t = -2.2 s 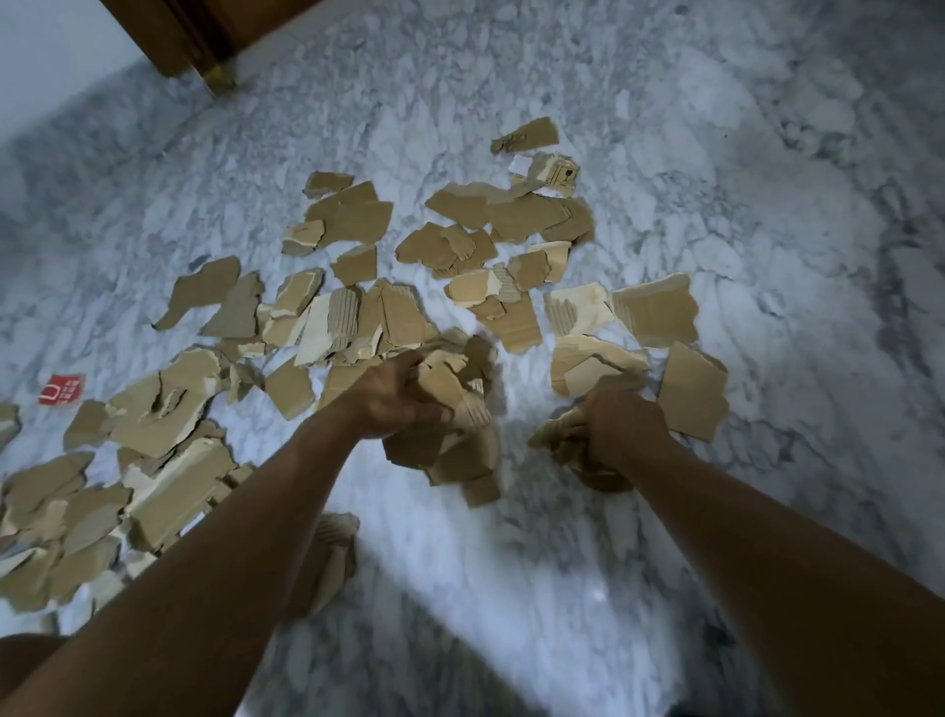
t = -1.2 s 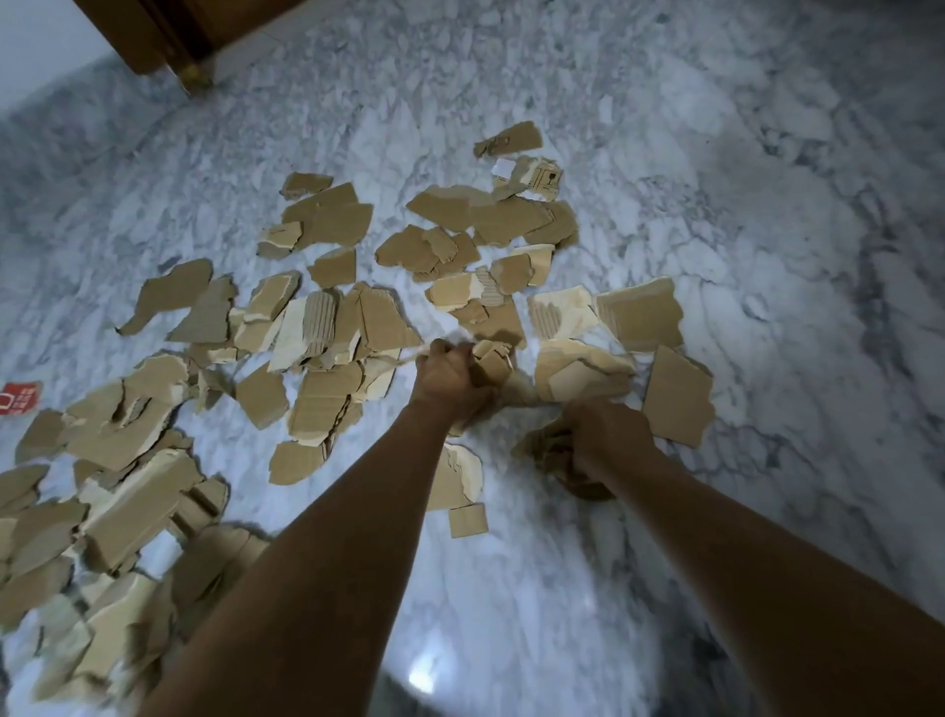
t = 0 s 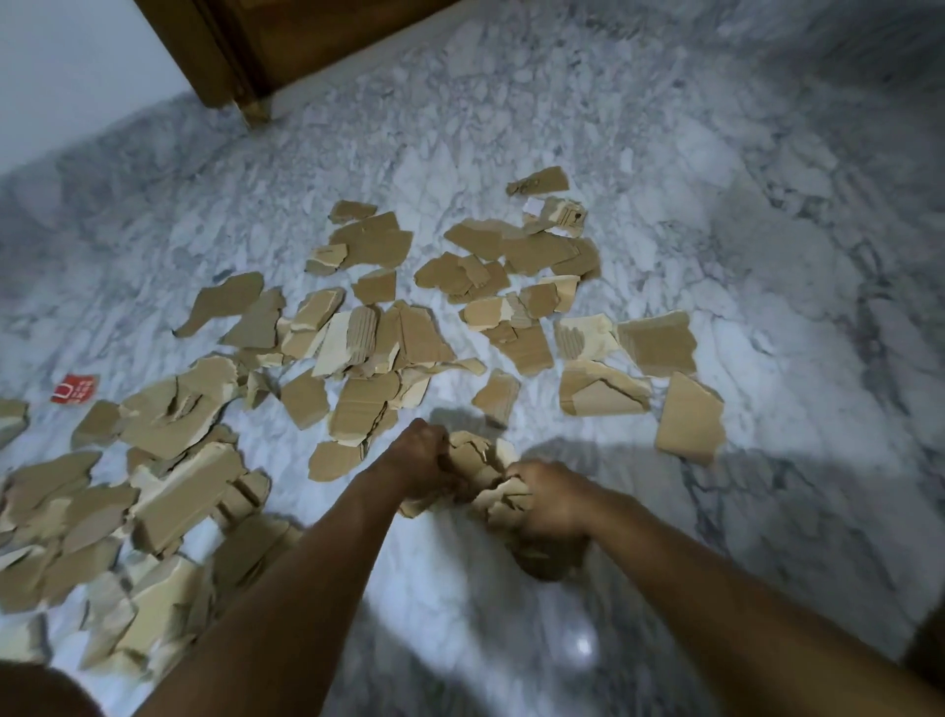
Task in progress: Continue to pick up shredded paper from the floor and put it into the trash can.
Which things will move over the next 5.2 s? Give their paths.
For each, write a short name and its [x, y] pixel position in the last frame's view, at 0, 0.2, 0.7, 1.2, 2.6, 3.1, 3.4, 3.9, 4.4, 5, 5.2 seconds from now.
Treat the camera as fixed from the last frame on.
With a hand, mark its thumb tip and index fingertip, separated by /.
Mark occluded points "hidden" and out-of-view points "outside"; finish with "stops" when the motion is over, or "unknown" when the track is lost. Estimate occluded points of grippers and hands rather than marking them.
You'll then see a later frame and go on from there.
bunch of torn cardboard scraps: [467, 461] [503, 484] [497, 405] [522, 415] [594, 374] [609, 388] [603, 361] outside outside outside outside
bunch of torn cardboard scraps: [520, 514] [579, 460] [641, 416] [672, 441] [682, 415] [671, 420] [732, 424] outside outside outside outside
left hand: [460, 483]/[437, 456] [512, 504]/[499, 445] [522, 433]/[500, 405] [558, 427]/[525, 401] [591, 375]/[594, 344] [604, 381]/[606, 350] [636, 358]/[615, 341] outside unknown
right hand: [498, 529]/[503, 501] [586, 481]/[572, 449] [636, 435]/[649, 410] [670, 416]/[717, 405] [665, 394]/[691, 372] [660, 396]/[698, 366] [741, 389]/[746, 382] outside unknown

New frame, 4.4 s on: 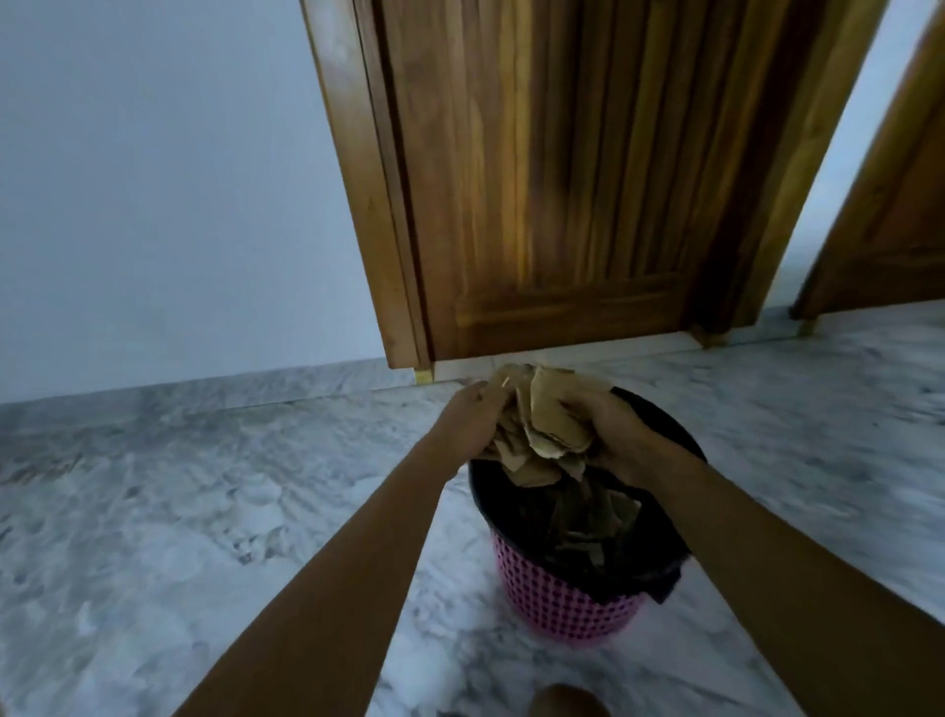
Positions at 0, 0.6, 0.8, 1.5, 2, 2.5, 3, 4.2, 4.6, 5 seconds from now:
bunch of torn cardboard scraps: [517, 432] [552, 515] [552, 515] hidden hidden hidden hidden hidden hidden hidden
bunch of torn cardboard scraps: [552, 417] [593, 509] [593, 509] hidden hidden hidden hidden hidden hidden hidden
left hand: [510, 381]/[522, 405] [531, 380]/[532, 412] [459, 410]/[457, 437] outside outside outside outside outside outside outside
right hand: [553, 389]/[545, 400] [592, 406]/[614, 392] [497, 441]/[514, 429] outside outside outside outside outside outside outside

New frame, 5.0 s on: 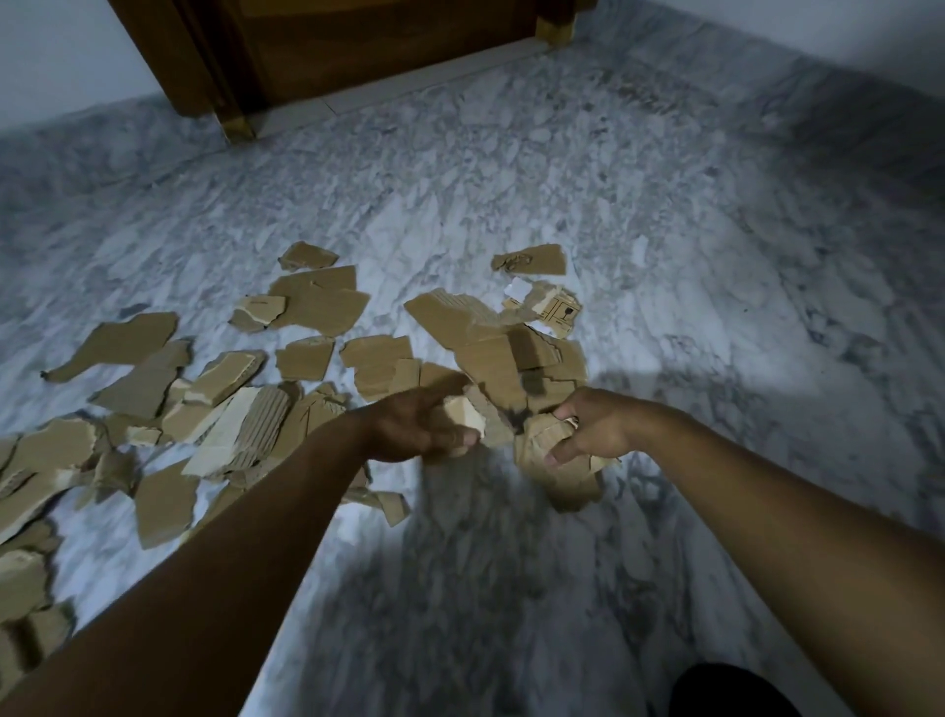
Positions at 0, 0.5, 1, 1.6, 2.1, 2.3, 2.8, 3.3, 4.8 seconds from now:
bunch of brown cardboard pieces: [470, 415] [471, 382] [498, 361] [445, 384] [469, 393] [460, 369] [463, 420] [384, 353] [433, 357]
stack of brown cardboard pieces: [561, 458] [569, 407] [544, 403] [568, 385] [562, 414] [566, 441] [552, 422] [511, 358] [502, 378]
left hand: [476, 443]/[478, 387] [472, 404]/[452, 375] [504, 379]/[493, 327] [450, 391]/[429, 388] [467, 415]/[439, 392] [458, 395]/[446, 386] [443, 408]/[436, 402] [385, 381]/[367, 345] [449, 371]/[410, 348]
right hand: [540, 461]/[552, 407] [555, 415]/[571, 385] [523, 421]/[523, 384] [538, 392]/[556, 368] [527, 428]/[554, 371] [545, 459]/[559, 401] [524, 430]/[549, 381] [483, 369]/[513, 330] [475, 386]/[501, 344]

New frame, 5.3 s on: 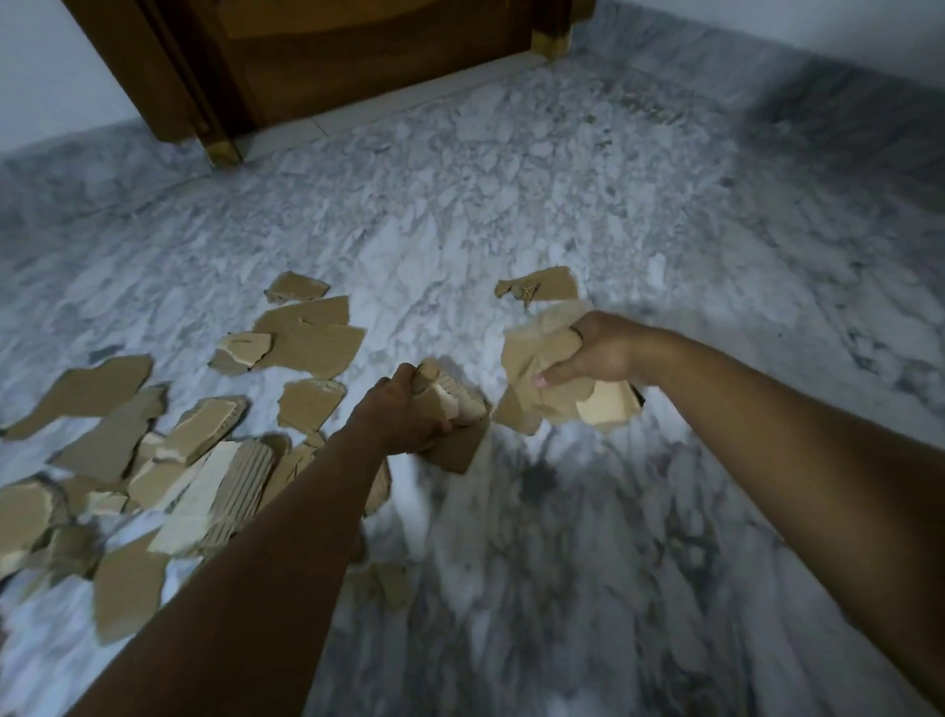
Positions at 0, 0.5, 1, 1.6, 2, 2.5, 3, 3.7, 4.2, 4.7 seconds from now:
bunch of brown cardboard pieces: [450, 411] [449, 411] [450, 412] [442, 408] [442, 411] [443, 408] [453, 414] [453, 412] [614, 248] hidden
stack of brown cardboard pieces: [561, 370] [544, 370] [575, 350] [519, 421] [526, 428] [510, 419] [506, 315] [496, 348] [718, 252] hidden
left hand: [447, 428]/[417, 383] [448, 429]/[417, 381] [450, 433]/[416, 386] [446, 425]/[417, 381] [448, 427]/[417, 387] [446, 425]/[416, 380] [449, 431]/[420, 383] [450, 422]/[422, 380] [644, 227]/[640, 248] unknown
right hand: [528, 391]/[549, 343] [519, 387]/[547, 319] [544, 367]/[573, 331] [495, 443]/[499, 382] [504, 459]/[514, 379] [497, 453]/[487, 346] [464, 320]/[497, 283] [464, 334]/[490, 320] [710, 192]/[721, 192] unknown

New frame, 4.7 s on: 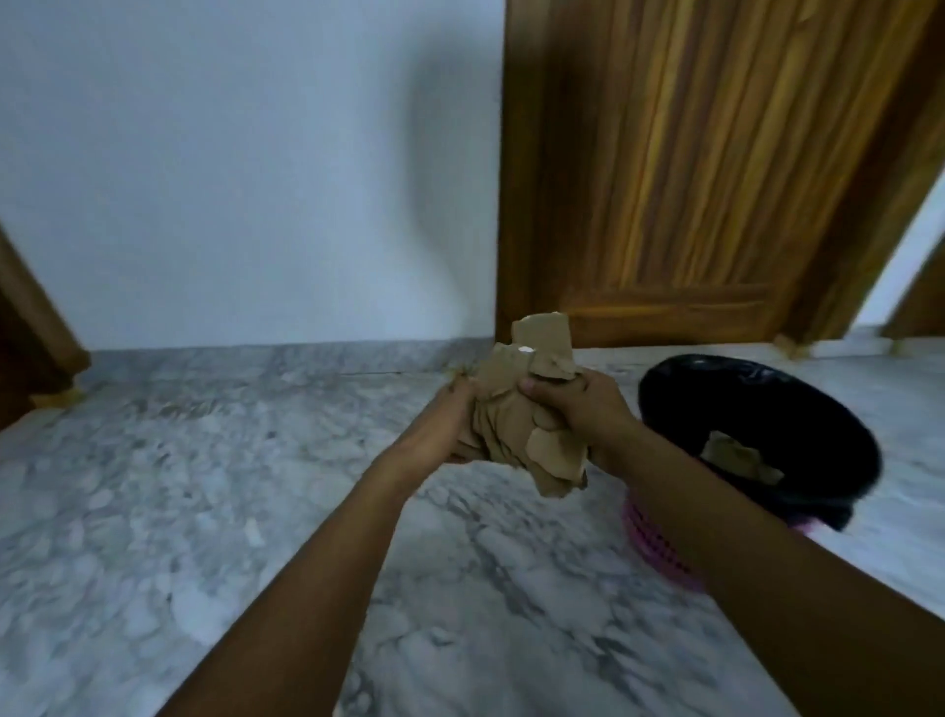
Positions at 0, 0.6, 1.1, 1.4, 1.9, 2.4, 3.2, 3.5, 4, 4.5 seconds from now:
bunch of brown cardboard pieces: [484, 414] [736, 371] [701, 355] [699, 349] [750, 445] hidden hidden hidden hidden hidden
stack of brown cardboard pieces: [537, 407] [793, 377] [738, 354] [740, 345] [778, 451] hidden hidden hidden hidden hidden
left hand: [484, 376]/[504, 388] [755, 370]/[738, 356] [722, 349]/[715, 340] [727, 348]/[691, 338] [732, 374]/[687, 373] [468, 431]/[444, 441] unknown
right hand: [521, 385]/[528, 370] [783, 356]/[794, 345] [729, 338]/[732, 328] [725, 331]/[733, 321] [733, 362]/[741, 387] [461, 444]/[485, 461] unknown

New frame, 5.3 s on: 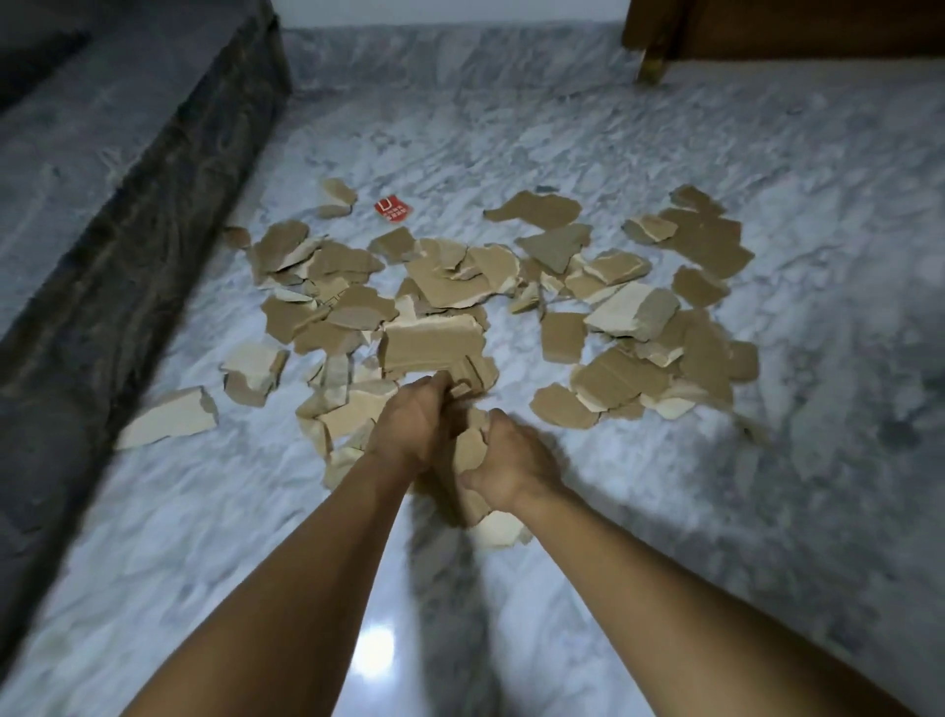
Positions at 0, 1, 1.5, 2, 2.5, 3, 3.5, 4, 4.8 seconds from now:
handful of small cardboard scraps: [440, 451] [452, 476] [444, 477] [402, 450] [381, 491] [434, 477] [456, 454] [456, 430] [452, 449]
stack of flat cardboard pieces: [478, 476] [512, 507] [520, 529] [535, 451] [517, 471] [525, 478] [564, 474] [555, 468] [550, 435]
left hand: [461, 414]/[449, 401] [458, 476]/[459, 470] [458, 486]/[452, 458] [412, 412]/[405, 447] [396, 468]/[407, 471] [424, 484]/[430, 480] [468, 462]/[471, 428] [457, 440]/[457, 389] [450, 481]/[442, 437]
right hand: [462, 472]/[479, 437] [503, 546]/[539, 464] [514, 564]/[531, 491] [513, 481]/[540, 435] [510, 495]/[523, 460] [508, 504]/[530, 470] [558, 500]/[569, 453] [536, 499]/[559, 451] [540, 471]/[554, 404]

